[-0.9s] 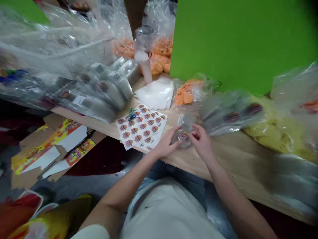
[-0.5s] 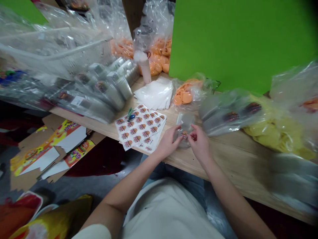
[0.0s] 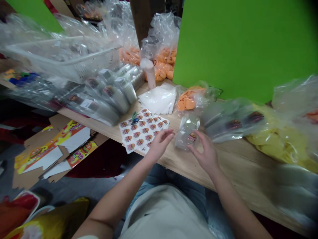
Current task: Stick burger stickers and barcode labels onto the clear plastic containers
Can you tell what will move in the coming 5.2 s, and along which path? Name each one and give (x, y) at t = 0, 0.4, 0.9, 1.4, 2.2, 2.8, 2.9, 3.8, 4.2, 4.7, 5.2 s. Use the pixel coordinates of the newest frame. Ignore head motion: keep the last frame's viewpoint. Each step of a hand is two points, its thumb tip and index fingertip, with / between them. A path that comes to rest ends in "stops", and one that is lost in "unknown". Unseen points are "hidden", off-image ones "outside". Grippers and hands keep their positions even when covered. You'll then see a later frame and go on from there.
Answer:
burger sticker sheet: (138, 132) (138, 132) (138, 132) (138, 132) (136, 135) (139, 138) (137, 139) (143, 134) stops
clear plastic container: (189, 135) (193, 144) (210, 150) (239, 122) hidden hidden hidden hidden hidden hidden hidden
left hand: (174, 135)/(174, 131) (198, 150)/(191, 150) (213, 159)/(205, 155) (186, 148)/(183, 134) (129, 153)/(128, 157) (136, 159)/(137, 162) (136, 159)/(139, 161) (143, 157)/(147, 159) stops
right hand: (188, 145)/(194, 130) (192, 158)/(195, 140) (205, 161)/(209, 143) (239, 129)/(235, 116) (139, 152)/(135, 148) (148, 127)/(146, 126) (146, 139)/(143, 137) (146, 158)/(143, 155) (146, 157)/(143, 156) (146, 156)/(144, 157) (146, 153)/(145, 155)

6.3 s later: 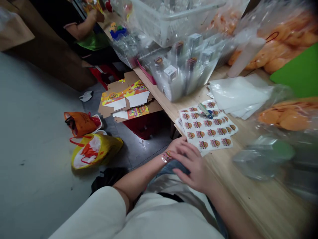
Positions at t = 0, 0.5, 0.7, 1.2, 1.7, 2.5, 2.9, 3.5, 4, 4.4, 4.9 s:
burger sticker sheet: (205, 130) (204, 129) (204, 129) (204, 130) (205, 132) (207, 136) (206, 136) (206, 142) (209, 142) stops
burger sticker: (166, 157) (167, 155) (168, 154) (166, 155) (166, 152) (164, 150) (163, 152) (166, 150) (166, 152) (165, 151) (165, 140)
left hand: (192, 147)/(192, 146) (191, 144)/(190, 144) (195, 145)/(192, 144) (193, 145)/(190, 141) (189, 138)/(190, 137) (192, 138)/(189, 137) (193, 137)/(190, 136) (190, 138)/(192, 138) (192, 140)/(192, 126) (192, 140)/(190, 123) (192, 131)/(185, 112)
right hand: (180, 161)/(175, 150) (191, 141)/(189, 141) (199, 136)/(194, 136) (195, 144)/(192, 136) (190, 136)/(188, 132) (197, 151)/(193, 143) (195, 145)/(194, 135) (191, 131)/(188, 131) (190, 134)/(184, 128) (198, 140)/(197, 131) (197, 136)/(197, 130)

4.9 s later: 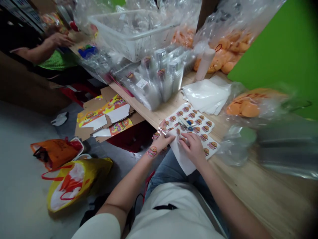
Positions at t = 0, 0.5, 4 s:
burger sticker sheet: (192, 146) (189, 146) (180, 137)
right hand: (181, 141)/(180, 135) (179, 132)/(177, 133) (187, 140)/(184, 135)

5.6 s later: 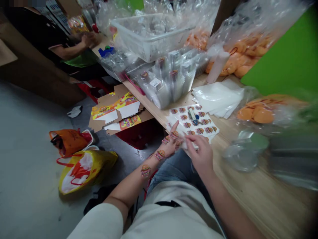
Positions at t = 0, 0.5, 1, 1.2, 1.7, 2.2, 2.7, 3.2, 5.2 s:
burger sticker sheet: (188, 135) (187, 133) (183, 127) stops
stack of clear plastic containers: (245, 151) (245, 151) (245, 151) (245, 151) (235, 163) (246, 165) (245, 165) (246, 166) (251, 159)
burger sticker: hidden (151, 154) hidden hidden hidden (193, 167) (192, 165) hidden hidden
burger sticker: hidden hidden hidden hidden (231, 150) (263, 176) (240, 173) (240, 173) hidden
right hand: (182, 144)/(180, 137) (185, 136)/(183, 139) (212, 139)/(209, 133) (217, 148)/(216, 137) (250, 142)/(252, 135) (275, 178)/(267, 169) (250, 172)/(252, 158) (246, 172)/(250, 159) (245, 178)/(255, 163)

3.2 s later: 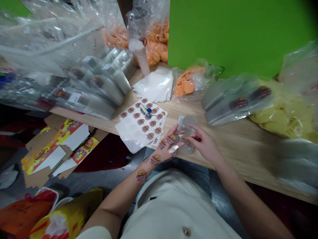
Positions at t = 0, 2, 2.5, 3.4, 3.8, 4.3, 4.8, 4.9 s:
stack of clear plastic containers: (186, 133) (186, 127) (184, 125) (187, 124) (189, 133) (189, 132) stops
burger sticker: hidden hidden (140, 151) (143, 130) hidden hidden hidden hidden
burger sticker: hidden hidden (216, 124) (227, 142) (205, 138) (189, 140) stops
right hand: (188, 138)/(188, 126) (188, 144)/(189, 128) (217, 126)/(217, 127) (230, 145)/(230, 140) (207, 139)/(205, 135) (191, 137)/(188, 126) (194, 138)/(195, 122) (190, 145)/(197, 125)

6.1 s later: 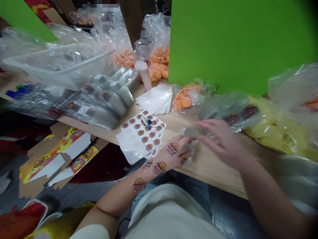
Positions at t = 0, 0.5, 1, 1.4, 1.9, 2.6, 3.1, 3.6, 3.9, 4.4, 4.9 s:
clear plastic container: hidden (186, 146) (186, 146) (186, 147) (184, 148) (245, 115) hidden hidden hidden hidden hidden
burger sticker: (172, 148) (192, 145) (186, 151) (185, 151) (190, 148) hidden hidden hidden hidden hidden hidden
burger sticker: hidden hidden hidden hidden hidden hidden (181, 148) (175, 152) (196, 143) (185, 148) (184, 147)
left hand: (191, 153)/(196, 141) (176, 151)/(178, 137) (185, 160)/(184, 139) (185, 154)/(183, 137) (182, 152)/(184, 142) (190, 149)/(186, 144) (186, 140)/(178, 128) (185, 148)/(181, 134) (181, 145)/(181, 134) (182, 157)/(183, 136) (184, 150)/(183, 135)
right hand: (206, 137)/(199, 127) (196, 142)/(191, 139) (189, 147)/(184, 135) (191, 149)/(190, 134) (189, 160)/(195, 138) (245, 132)/(254, 111) (236, 125)/(231, 113) (180, 147)/(178, 144) (195, 142)/(194, 141) (187, 145)/(186, 133) (188, 145)/(190, 129)

